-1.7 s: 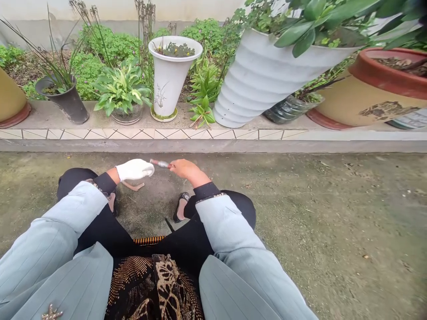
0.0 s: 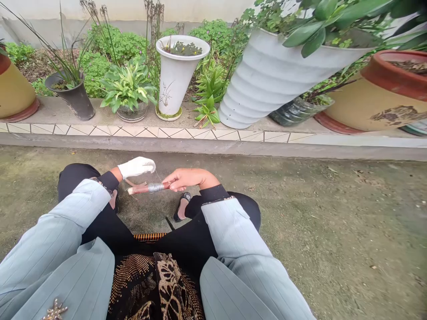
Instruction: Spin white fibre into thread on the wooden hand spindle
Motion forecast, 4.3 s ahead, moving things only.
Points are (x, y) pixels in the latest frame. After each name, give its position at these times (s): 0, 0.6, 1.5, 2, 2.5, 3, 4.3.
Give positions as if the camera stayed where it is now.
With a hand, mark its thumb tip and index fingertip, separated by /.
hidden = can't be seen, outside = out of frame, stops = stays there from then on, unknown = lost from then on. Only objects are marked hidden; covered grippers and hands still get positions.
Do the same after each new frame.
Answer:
wooden spindle wound with thread: (158, 187) (170, 160) (163, 182) (166, 159) (160, 188) (177, 149) (163, 178)
curved wooden stick: (134, 184) (134, 184) (134, 184) (132, 188) (129, 191) (127, 194) (154, 185)
left hand: (154, 169)/(152, 173) (157, 178)/(154, 182) (153, 173)/(151, 177) (153, 176)/(149, 181) (153, 178)/(150, 182) (151, 176)/(149, 179) (158, 171)/(156, 177)
right hand: (170, 189)/(164, 188) (174, 166)/(173, 167) (171, 183)/(168, 184) (168, 163)/(164, 161) (171, 190)/(163, 191) (178, 153)/(176, 154) (174, 182)/(169, 183)

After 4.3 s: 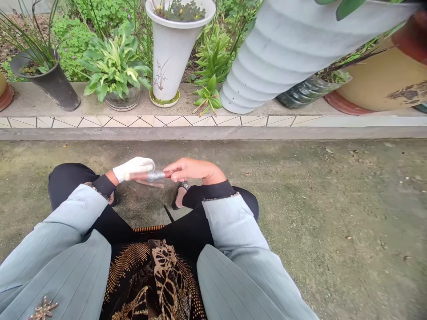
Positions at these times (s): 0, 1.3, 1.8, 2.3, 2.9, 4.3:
wooden spindle wound with thread: (159, 175) (158, 162) (166, 169) (183, 132) (154, 183) (167, 155)
curved wooden stick: (149, 184) (149, 194) (147, 187) (135, 184) (136, 175) (141, 187)
left hand: (154, 168)/(152, 173) (152, 164)/(149, 169) (154, 176)/(152, 179) (154, 167)/(152, 172) (147, 160)/(146, 164) (151, 170)/(150, 174)
right hand: (171, 180)/(166, 180) (166, 172)/(161, 171) (172, 173)/(171, 174) (180, 141)/(176, 142) (168, 182)/(160, 181) (174, 161)/(172, 161)

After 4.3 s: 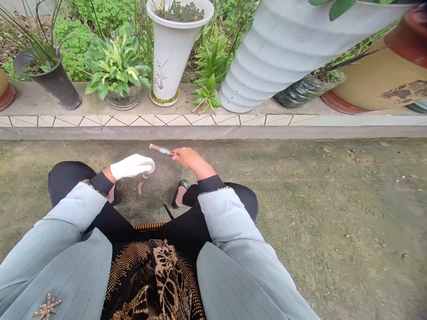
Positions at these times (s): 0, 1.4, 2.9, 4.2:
wooden spindle wound with thread: (167, 153) (167, 148) (159, 179) (158, 166)
right hand: (174, 159)/(172, 159) (175, 159)/(168, 157) (169, 179)/(167, 181) (169, 173)/(162, 171)

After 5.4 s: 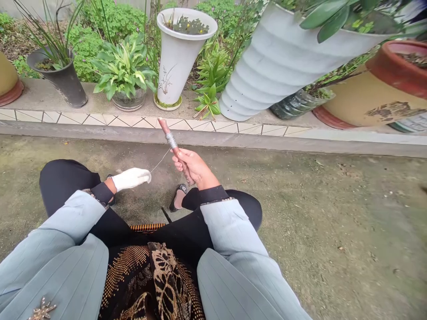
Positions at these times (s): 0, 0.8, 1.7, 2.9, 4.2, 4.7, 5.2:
wooden spindle wound with thread: (174, 148) (167, 155) (167, 157) (172, 154) (157, 186) (156, 195) (170, 154)
curved wooden stick: hidden (139, 183) (132, 192) (139, 197) (142, 199) (133, 195) (133, 197)
left hand: (150, 177)/(148, 182) (148, 172)/(147, 175) (151, 170)/(149, 174) (153, 176)/(151, 180) (152, 172)/(148, 178) (148, 165)/(145, 171) (155, 179)/(151, 183)
right hand: (175, 154)/(171, 153) (169, 165)/(165, 163) (173, 170)/(167, 167) (176, 162)/(174, 162) (167, 188)/(165, 188) (169, 195)/(164, 193) (174, 161)/(171, 160)

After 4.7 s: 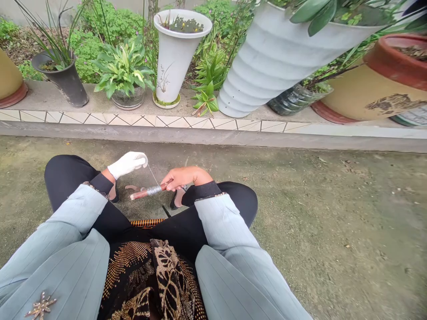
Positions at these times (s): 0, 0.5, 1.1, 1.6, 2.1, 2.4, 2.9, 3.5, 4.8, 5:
wooden spindle wound with thread: (156, 189) (169, 151) (161, 156) (161, 178) (165, 151) (165, 156) (153, 188) (170, 150) (155, 189) (157, 170)
curved wooden stick: (133, 188) (132, 189) (134, 188) (137, 182) (141, 184) stops
left hand: (148, 160)/(145, 166) (154, 173)/(151, 178) (152, 166)/(150, 171) (150, 167)/(147, 173) (150, 164)/(148, 169) (152, 173)/(149, 177) (152, 171)/(149, 175) (151, 167)/(148, 172) stops
right hand: (168, 189)/(164, 188) (173, 157)/(170, 156) (166, 167)/(163, 167) (170, 180)/(168, 181) (169, 160)/(163, 158) (170, 162)/(168, 162) (165, 188)/(159, 187) (174, 157)/(173, 156) (165, 192)/(165, 192) (166, 177)/(163, 176)

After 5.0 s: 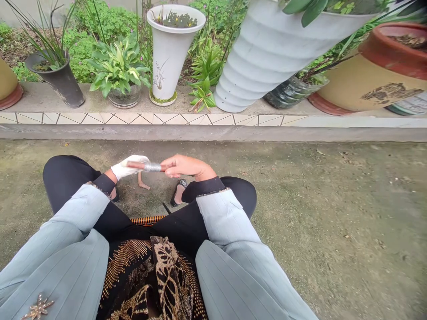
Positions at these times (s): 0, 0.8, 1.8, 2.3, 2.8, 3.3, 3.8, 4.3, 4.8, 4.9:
wooden spindle wound with thread: (155, 167) (153, 186) (153, 188) (172, 144) (154, 186) (167, 152) (164, 142) (157, 161) (151, 126) (150, 138)
left hand: (150, 165)/(147, 170) (150, 166)/(146, 170) (149, 167)/(146, 171) (153, 169)/(151, 175) (149, 166)/(146, 170) (153, 169)/(150, 175) (149, 162)/(148, 168) (147, 165)/(143, 169) (142, 152)/(141, 159) (142, 155)/(140, 161)
right hand: (165, 174)/(162, 173) (164, 187)/(162, 186) (163, 188)/(161, 189) (174, 152)/(173, 154) (165, 186)/(161, 186) (172, 159)/(170, 159) (167, 153)/(161, 150) (165, 166)/(162, 167) (155, 133)/(157, 137) (156, 140)/(158, 142)

